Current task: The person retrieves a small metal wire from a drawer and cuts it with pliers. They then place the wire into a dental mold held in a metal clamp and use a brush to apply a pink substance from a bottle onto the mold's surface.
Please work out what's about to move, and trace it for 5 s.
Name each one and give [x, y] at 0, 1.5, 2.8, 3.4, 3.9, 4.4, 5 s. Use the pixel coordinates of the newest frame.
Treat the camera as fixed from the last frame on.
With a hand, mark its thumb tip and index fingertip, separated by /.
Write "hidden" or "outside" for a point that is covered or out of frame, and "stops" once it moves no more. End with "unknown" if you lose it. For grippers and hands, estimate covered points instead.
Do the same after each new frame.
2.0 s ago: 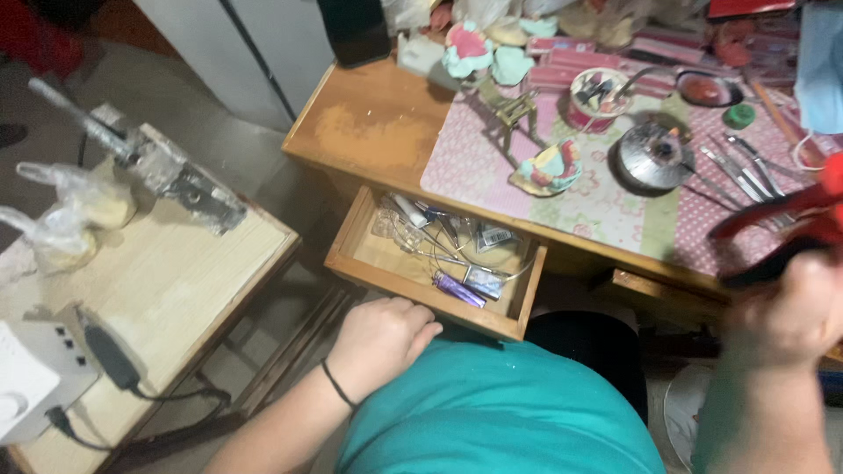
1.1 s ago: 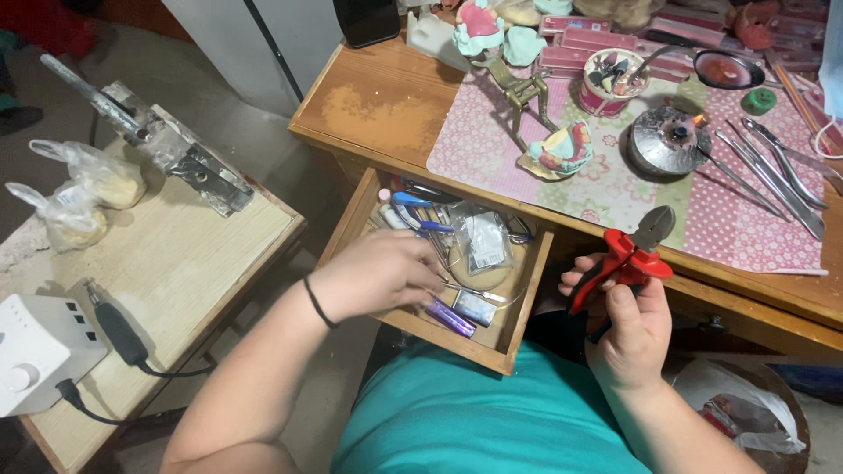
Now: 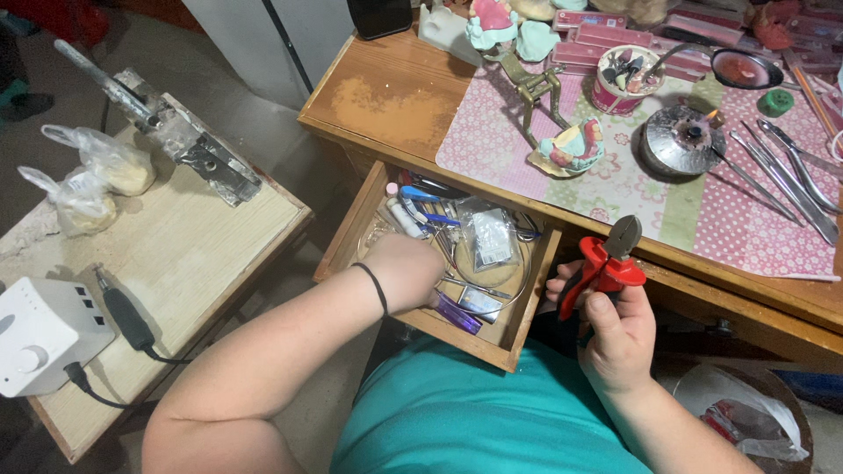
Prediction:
red and black cutting pliers: [606, 271] [513, 276] [564, 211] [523, 222] [532, 204] [561, 201] [701, 235]
thin curved metal wire: [461, 284] [439, 283] [463, 167] [472, 173] [479, 178] hidden hidden
left hand: [432, 294]/[420, 286] [411, 287]/[393, 284] [416, 173]/[414, 172] [467, 229]/[465, 213] [438, 170]/[437, 159] [414, 161]/[424, 172] [388, 158]/[392, 164]
right hand: [594, 300]/[591, 263] [505, 301]/[520, 297] [527, 244]/[548, 220] [495, 236]/[516, 233] [495, 236]/[523, 236] [538, 225]/[548, 210] [682, 258]/[712, 236]

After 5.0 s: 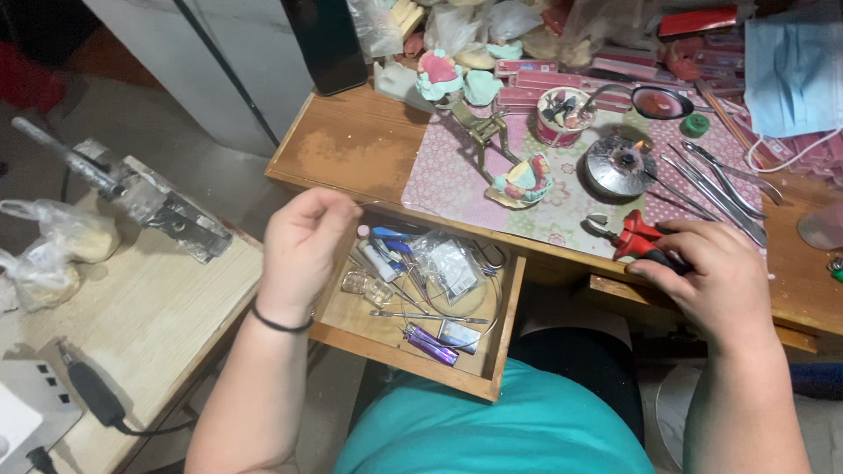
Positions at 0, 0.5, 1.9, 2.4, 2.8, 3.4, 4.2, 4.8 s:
red and black cutting pliers: [645, 245] [645, 245] [645, 245] [648, 241] [651, 239] [505, 266] [486, 268] [485, 272]
thin curved metal wire: hidden [431, 245] [407, 224] [360, 215] [316, 206] [275, 208] [316, 177] [296, 177]
left hand: [351, 203]/[356, 207] [417, 238]/[418, 246] [313, 251]/[355, 249] [323, 272]/[351, 253] [216, 246]/[258, 247] [416, 251]/[434, 212] [427, 278]/[453, 233] [431, 262]/[446, 255]
right hand: [634, 267]/[657, 245] [463, 266]/[445, 237] [485, 211]/[465, 206] [650, 281]/[676, 259] [662, 266]/[675, 251] [523, 303]/[524, 293] [516, 301]/[493, 291] [513, 297]/[486, 232]

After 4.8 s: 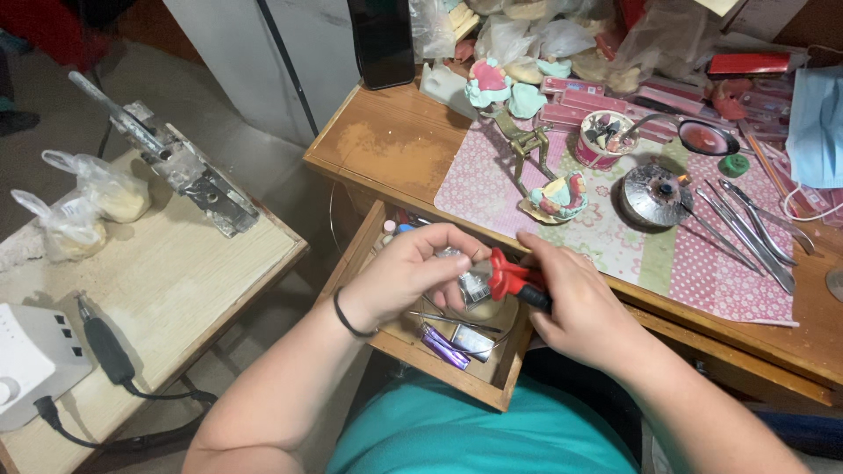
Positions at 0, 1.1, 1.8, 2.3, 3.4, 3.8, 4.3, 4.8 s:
red and black cutting pliers: [516, 280] [561, 266] [586, 274] [485, 279] [557, 264] [550, 265] [537, 263] [536, 261]
thin curved metal wire: [345, 163] [408, 124] [365, 158] [322, 191] [320, 192] [377, 150] [334, 182] [339, 177]
left hand: [464, 264]/[478, 259] [488, 176]/[481, 178] [462, 94]/[474, 111] [421, 145]/[487, 159] [468, 234]/[484, 208] [477, 256]/[502, 219] [480, 265]/[506, 230] [479, 264]/[505, 229]
right hand: [538, 309]/[519, 242] [576, 275]/[568, 245] [564, 288]/[563, 257] [458, 313]/[448, 277] [547, 288]/[565, 278] [572, 293]/[546, 279] [561, 294]/[543, 280] [557, 290]/[546, 282]

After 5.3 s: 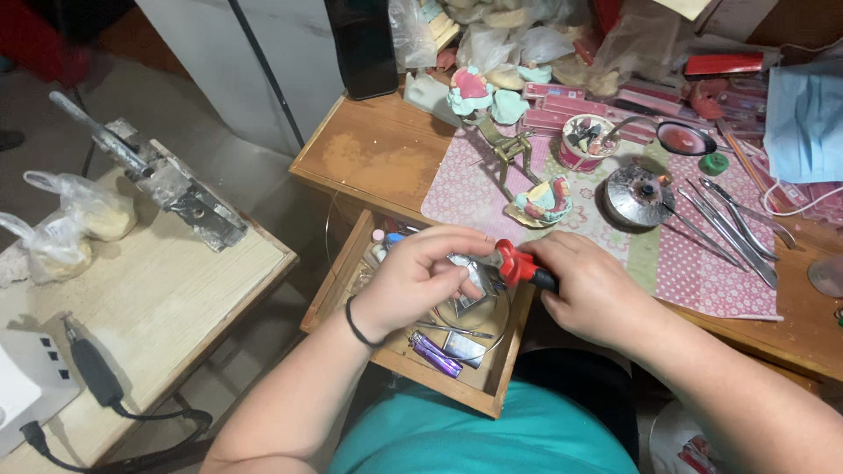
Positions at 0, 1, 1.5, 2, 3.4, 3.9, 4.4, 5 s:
red and black cutting pliers: [523, 269] [546, 278] [554, 280] [476, 318] [525, 269] [515, 268] [515, 270] [522, 274]
thin curved metal wire: [335, 195] [359, 140] [350, 136] [334, 202] [317, 199] [343, 172] [345, 173] [320, 200]
left hand: [463, 273]/[489, 247] [461, 205]/[495, 166] [455, 184]/[478, 144] [468, 239]/[475, 191] [464, 264]/[436, 244] [469, 266]/[440, 247] [475, 270]/[465, 250] [476, 277]/[485, 259]
right hand: [546, 288]/[522, 248] [565, 292]/[561, 265] [571, 297]/[561, 263] [459, 346]/[445, 324] [553, 300]/[536, 285] [548, 298]/[530, 288] [550, 297]/[536, 280] [534, 282]/[533, 261]

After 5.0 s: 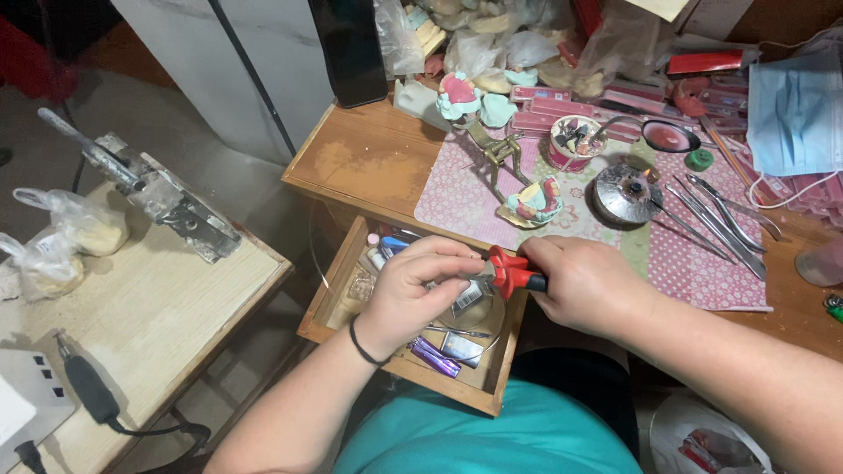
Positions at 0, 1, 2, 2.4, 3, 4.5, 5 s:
red and black cutting pliers: [516, 275] [541, 283] [486, 312] [507, 294] [528, 268] [521, 275] [523, 280]
thin curved metal wire: [314, 208] [341, 145] [372, 175] [325, 194] [371, 190] [373, 198] [364, 212]
left hand: [470, 279]/[479, 262] [454, 203]/[469, 154] [480, 278]/[472, 270] [457, 257]/[455, 230] [471, 278]/[453, 247] [472, 283]/[462, 253] [478, 290]/[489, 272]
right hand: [528, 283]/[526, 262] [555, 298]/[551, 271] [470, 338]/[455, 308] [493, 322]/[486, 282] [559, 295]/[538, 282] [550, 301]/[537, 298] [542, 296]/[525, 263]

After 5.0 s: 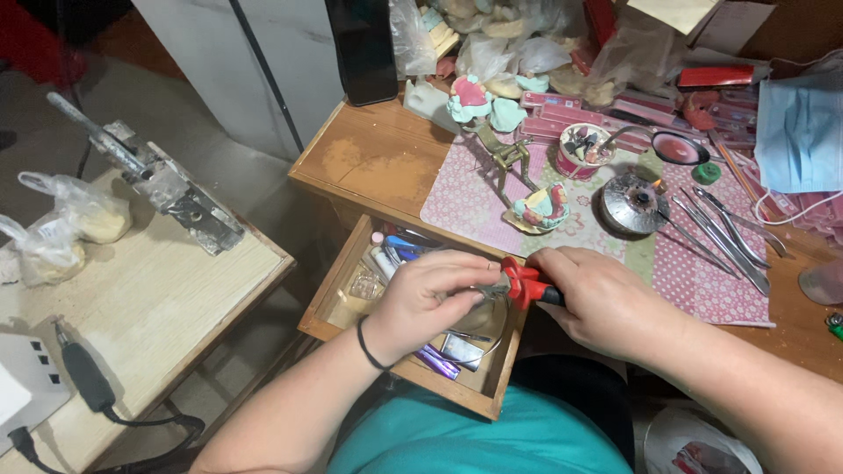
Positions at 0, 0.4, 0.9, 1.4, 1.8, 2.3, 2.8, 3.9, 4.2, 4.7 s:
red and black cutting pliers: [528, 286] [529, 280] [552, 286] [552, 308] [489, 313] [488, 305] [544, 266] [524, 269] stops
thin curved metal wire: [373, 211] [367, 175] [362, 143] [365, 163] [368, 184] [338, 215] [315, 215] [332, 200] stops
left hand: [484, 294]/[496, 276] [485, 287]/[501, 265] [458, 199]/[481, 157] [487, 232]/[500, 178] [486, 259]/[483, 211] [474, 267]/[476, 233] [471, 268]/[468, 241] [472, 279]/[453, 243] stops
right hand: [546, 303]/[531, 268] [538, 291]/[537, 264] [559, 306]/[562, 280] [531, 335]/[522, 305] [472, 341]/[466, 331] [471, 333]/[467, 310] [571, 295]/[560, 280] [553, 295]/[540, 291] stops

